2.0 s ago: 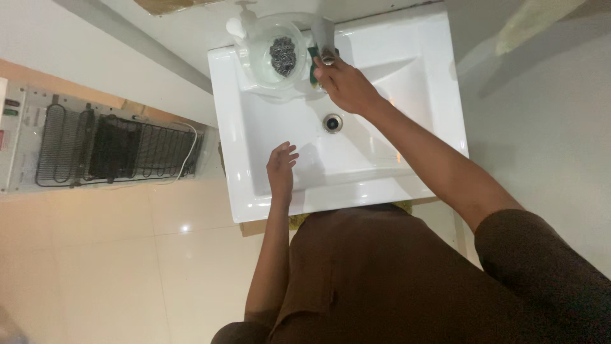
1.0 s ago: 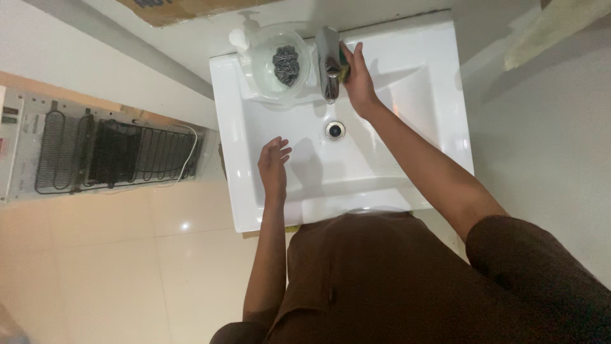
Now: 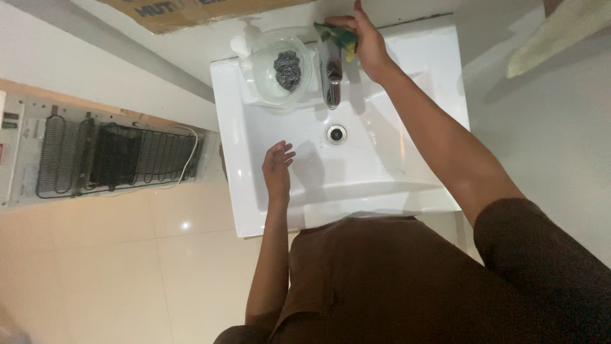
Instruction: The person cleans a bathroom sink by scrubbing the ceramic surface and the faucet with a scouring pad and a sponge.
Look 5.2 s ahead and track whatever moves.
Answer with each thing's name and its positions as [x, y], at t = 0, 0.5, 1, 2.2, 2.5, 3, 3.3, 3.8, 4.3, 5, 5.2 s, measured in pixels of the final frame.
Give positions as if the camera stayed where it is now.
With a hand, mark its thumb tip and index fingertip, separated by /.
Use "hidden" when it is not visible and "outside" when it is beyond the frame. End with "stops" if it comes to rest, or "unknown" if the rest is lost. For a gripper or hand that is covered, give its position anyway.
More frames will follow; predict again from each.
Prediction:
green and yellow scouring sponge: [341, 38] [327, 43] hidden [323, 62] [325, 75] [331, 95] [333, 102] [330, 97] [337, 77] [346, 51] [348, 53]
left hand: [279, 146]/[285, 142] [279, 147]/[285, 143] [274, 151]/[279, 146] [275, 157]/[279, 150] [276, 158]/[281, 151] [280, 159]/[286, 153] [279, 158]/[283, 153] [278, 157]/[283, 152] [279, 154]/[284, 149] stops
right hand: [359, 6]/[326, 20] [323, 25]/[315, 43] [310, 42]/[330, 52] [322, 103]/[331, 106] [316, 118]/[330, 114] [308, 138]/[328, 112] [316, 144]/[324, 116] [330, 104]/[336, 82] [342, 86]/[345, 64] [363, 53]/[343, 44] [346, 55]/[341, 49]

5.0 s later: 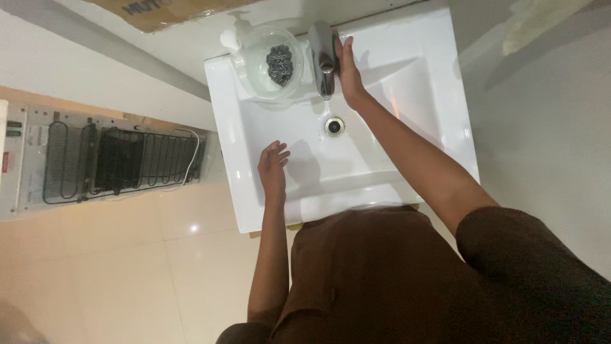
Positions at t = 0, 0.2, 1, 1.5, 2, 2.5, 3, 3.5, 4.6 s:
green and yellow scouring sponge: [336, 42] [338, 43] [348, 49] [373, 49] [420, 61] [421, 72] [403, 89] [394, 116] [400, 86]
left hand: [274, 147]/[279, 142] [274, 146]/[279, 142] [273, 146]/[279, 142] [276, 146]/[281, 142] [287, 152]/[292, 148] [294, 157]/[299, 152] [290, 163]/[294, 158] [288, 164]/[292, 160] [294, 165]/[298, 160]
right hand: [353, 43]/[333, 35] [337, 46]/[332, 41] [334, 74]/[335, 47] [354, 77]/[366, 45] [396, 83]/[413, 54] [393, 98]/[410, 67] [383, 114]/[395, 85] [374, 137]/[385, 114] [386, 107]/[394, 84]

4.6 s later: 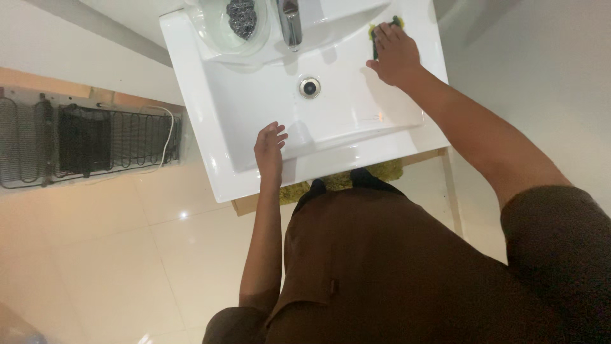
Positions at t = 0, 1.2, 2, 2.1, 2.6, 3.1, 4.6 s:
green and yellow scouring sponge: [385, 36] [402, 102] [386, 114] [386, 114] [375, 115] [356, 122] [257, 165]
left hand: [272, 128]/[277, 124] [273, 127]/[277, 122] [266, 131]/[272, 126] [265, 132]/[270, 127] [248, 136]/[256, 130] [229, 140]/[238, 132] [224, 140]/[232, 130]
right hand: [370, 62]/[379, 35] [408, 117]/[398, 98] [400, 122]/[388, 111] [399, 121]/[386, 112] [379, 120]/[382, 117] [355, 125]/[367, 128] [264, 167]/[257, 167]

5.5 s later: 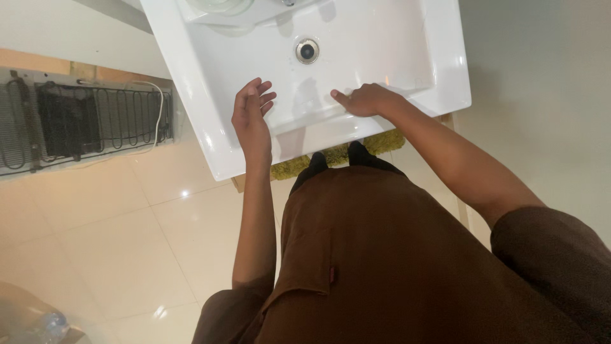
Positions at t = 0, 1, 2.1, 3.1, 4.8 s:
green and yellow scouring sponge: hidden [421, 88] [346, 119] [257, 148] [201, 77]
left hand: [252, 89]/[260, 80] [256, 85]/[264, 77] [280, 99]/[287, 89] [176, 123]/[188, 109] [132, 140]/[145, 128]
right hand: [334, 94]/[349, 104] [387, 108]/[410, 91] [349, 150]/[342, 133] [263, 183]/[252, 157] [199, 99]/[197, 83]

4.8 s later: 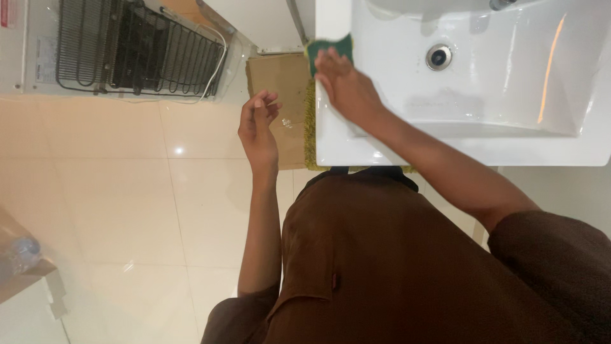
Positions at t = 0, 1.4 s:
right hand: [320, 77]/[320, 60] outside

